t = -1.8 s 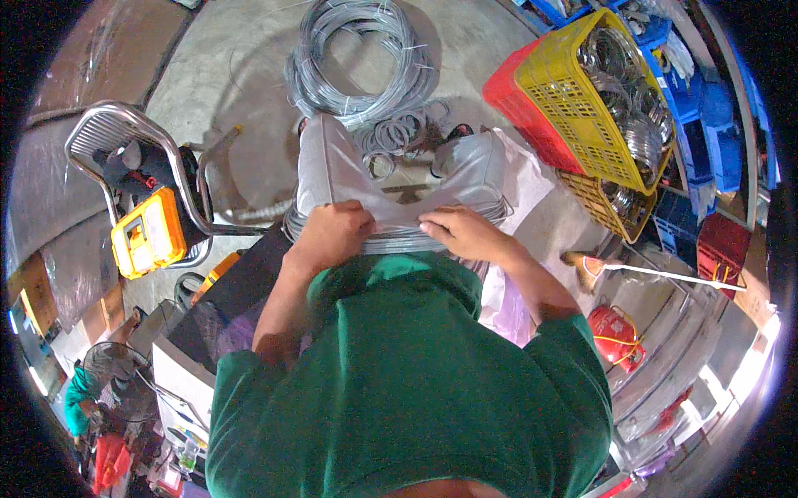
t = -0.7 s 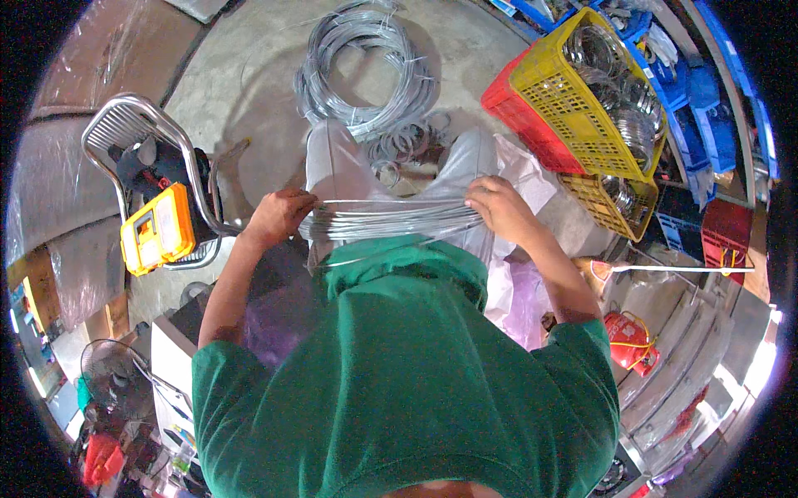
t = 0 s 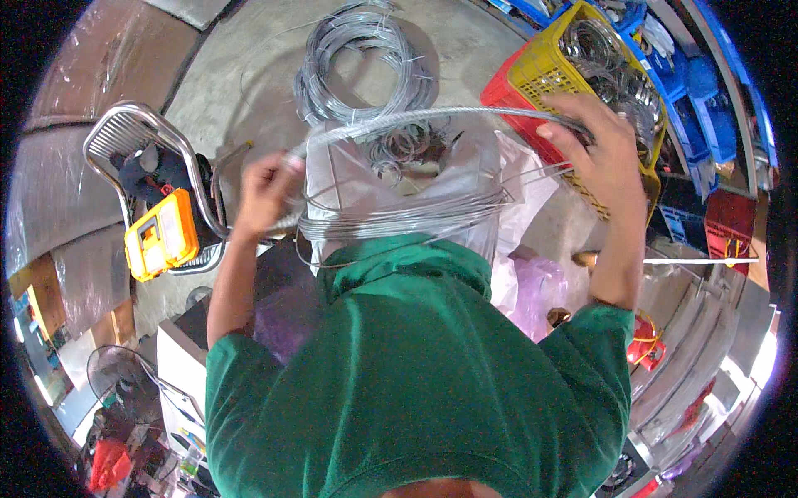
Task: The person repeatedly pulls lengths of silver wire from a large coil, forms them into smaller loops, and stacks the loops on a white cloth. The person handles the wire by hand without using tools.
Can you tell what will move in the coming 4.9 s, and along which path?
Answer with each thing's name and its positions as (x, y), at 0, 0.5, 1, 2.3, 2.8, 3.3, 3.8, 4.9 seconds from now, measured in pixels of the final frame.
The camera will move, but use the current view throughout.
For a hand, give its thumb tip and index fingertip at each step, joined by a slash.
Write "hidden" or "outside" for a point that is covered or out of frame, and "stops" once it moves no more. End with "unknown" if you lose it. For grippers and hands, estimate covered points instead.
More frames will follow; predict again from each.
length of silver wire: (424, 113) (290, 11) outside (450, 144) (404, 128) (415, 151) (447, 133) (359, 26)
left hand: (293, 164)/(290, 180) (151, 136)/(156, 146) (193, 121)/(211, 128) (425, 135)/(431, 107) (387, 110)/(363, 71) (395, 114)/(398, 97) (438, 161)/(424, 158) (412, 86)/(397, 80)
right hand: (542, 140)/(545, 118) (636, 78)/(613, 87) unknown

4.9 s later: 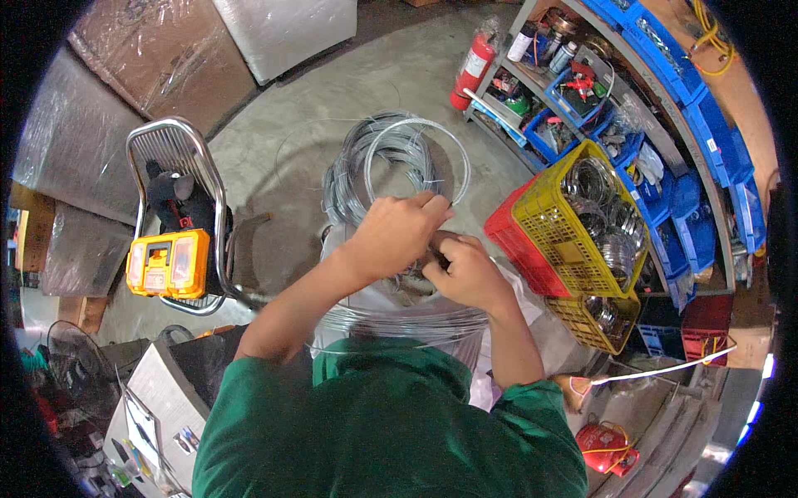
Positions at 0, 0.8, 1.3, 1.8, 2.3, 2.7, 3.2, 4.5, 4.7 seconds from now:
length of silver wire: (418, 162) (395, 208) (373, 203) (361, 143) (402, 191) (389, 224) (418, 283) (419, 203) (321, 150)
left hand: (446, 223)/(436, 216) (415, 251)/(397, 249) (275, 184)/(273, 252) (320, 182)/(329, 213) (408, 266)/(394, 251) (401, 287)/(392, 270) (378, 292)/(348, 307) (391, 204)/(380, 232) (276, 129)/(278, 160)
right hand: (428, 260)/(429, 251) (425, 262)/(426, 261) (445, 189)/(439, 168) (348, 245)/(333, 244) (384, 278)/(383, 270) (410, 287)/(418, 281) (499, 257)/(502, 248) (426, 256)/(412, 253) (473, 293)/(467, 286)

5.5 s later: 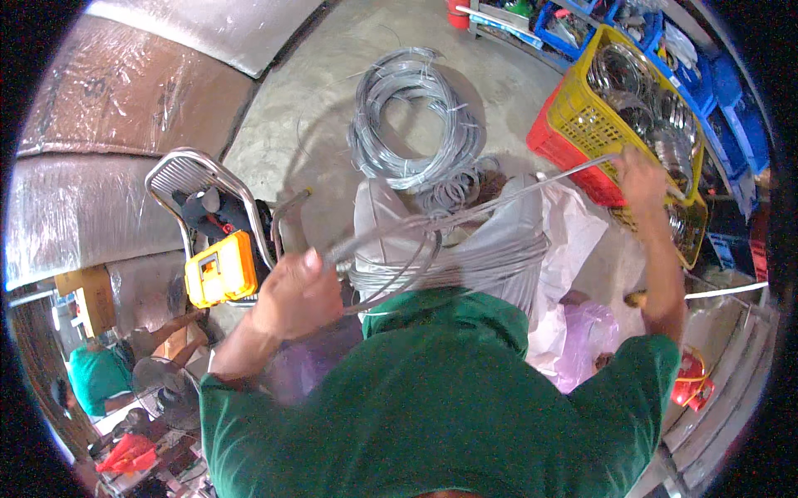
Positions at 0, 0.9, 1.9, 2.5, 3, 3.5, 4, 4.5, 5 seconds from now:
length of silver wire: (393, 249) (415, 184) (433, 189) (420, 180) (405, 172) (336, 143) (374, 149) (406, 147) (337, 195)
left hand: (296, 236)/(298, 286) (330, 198)/(347, 241) (394, 212)/(409, 241) (395, 196)/(409, 220) (391, 189)/(401, 211) (281, 147)/(292, 169) (289, 159)/(314, 197) (347, 178)/(371, 214) (237, 204)/(259, 243)
right hand: (610, 159)/(624, 158) (489, 141)/(480, 152) (429, 216)/(419, 222) (428, 221)/(422, 232) (420, 229)/(413, 234) (466, 237)/(482, 247) (526, 245)/(537, 231) (425, 199)/(424, 216) (506, 249)/(538, 245)

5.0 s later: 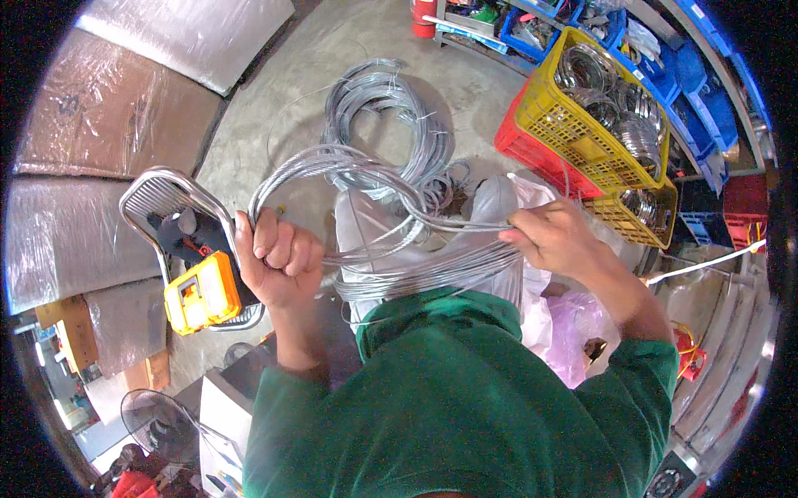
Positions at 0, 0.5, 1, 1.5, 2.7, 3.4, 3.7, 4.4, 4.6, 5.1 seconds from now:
length of silver wire: (337, 199) (370, 176) (436, 187) (413, 191) (346, 150) (347, 180) (394, 198) (438, 262) (443, 264) (463, 273)
left hand: (231, 214)/(257, 254) (281, 198)/(301, 241) (357, 192)/(383, 234) (318, 210)/(357, 245) (290, 172)/(323, 174) (306, 181)/(327, 196) (375, 187)/(394, 199) (428, 244)/(421, 277) (432, 248)/(422, 282) (430, 238)/(425, 271)
right hand: (499, 242)/(528, 235) (496, 173)/(497, 176) (536, 140)/(509, 146) (568, 135)/(537, 134) (425, 160)/(400, 159) (418, 194)/(411, 168) (399, 155)/(401, 171) (446, 144)/(454, 181) (462, 145)/(469, 184) (474, 142)/(463, 153)

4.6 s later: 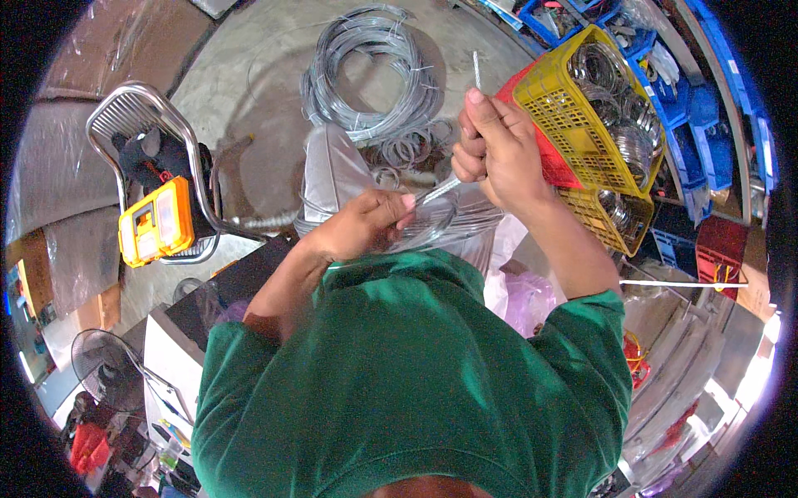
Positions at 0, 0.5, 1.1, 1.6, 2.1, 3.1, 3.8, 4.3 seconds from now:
length of silver wire: (426, 212) (443, 227) (428, 229) (430, 205) (415, 199) (405, 164) (421, 163) (421, 172)
left hand: (415, 193)/(397, 229) (414, 183)/(401, 218) (403, 170)/(383, 199) (400, 135)/(384, 164) (390, 132)/(380, 160) (391, 159)/(403, 186) (419, 159)/(427, 178) (419, 151)/(421, 175)
right hand: (477, 89)/(474, 132) (484, 93)/(466, 103) (447, 177)/(450, 171) (454, 143)/(449, 164) (454, 148)/(433, 169) (417, 148)/(432, 156) (453, 165)/(453, 134) (447, 157)/(447, 142)

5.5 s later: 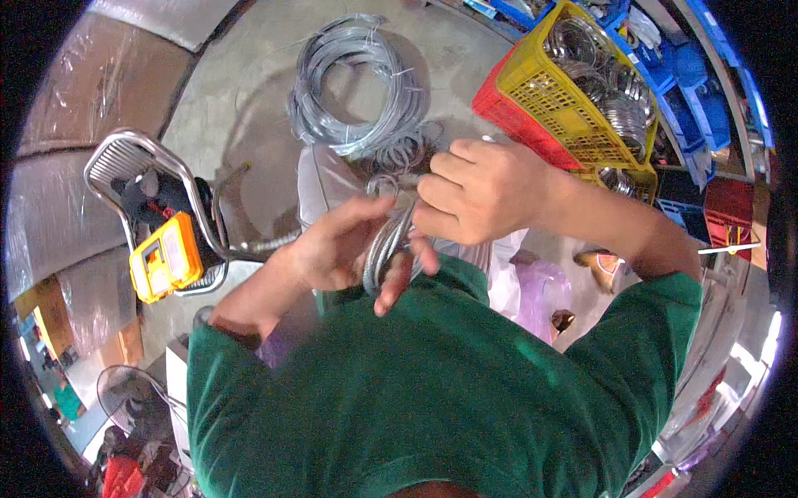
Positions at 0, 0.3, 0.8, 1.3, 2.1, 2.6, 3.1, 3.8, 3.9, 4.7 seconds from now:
length of silver wire: (390, 245) (420, 238) (421, 233) (402, 166) hidden hidden hidden hidden hidden hidden
length of silver wire: hidden hidden hidden hidden hidden (405, 209) (394, 199) (413, 132) (423, 139) (362, 123)
left hand: (401, 204)/(420, 269) (419, 214)/(421, 273) (414, 232)/(401, 272) (343, 147)/(366, 180) (370, 228)/(363, 221) (375, 221)/(370, 214) (374, 213)/(364, 212) (272, 156)/(249, 159) (302, 168)/(278, 168) (367, 151)/(390, 135)
right hand: (433, 224)/(445, 207) (442, 238)/(451, 217) (457, 244)/(459, 230) (419, 154)/(417, 144) (417, 170)/(415, 159) (434, 211)/(436, 204) (430, 196)/(437, 190) (635, 124)/(641, 104) (608, 138)/(613, 117) (406, 173)/(398, 168)

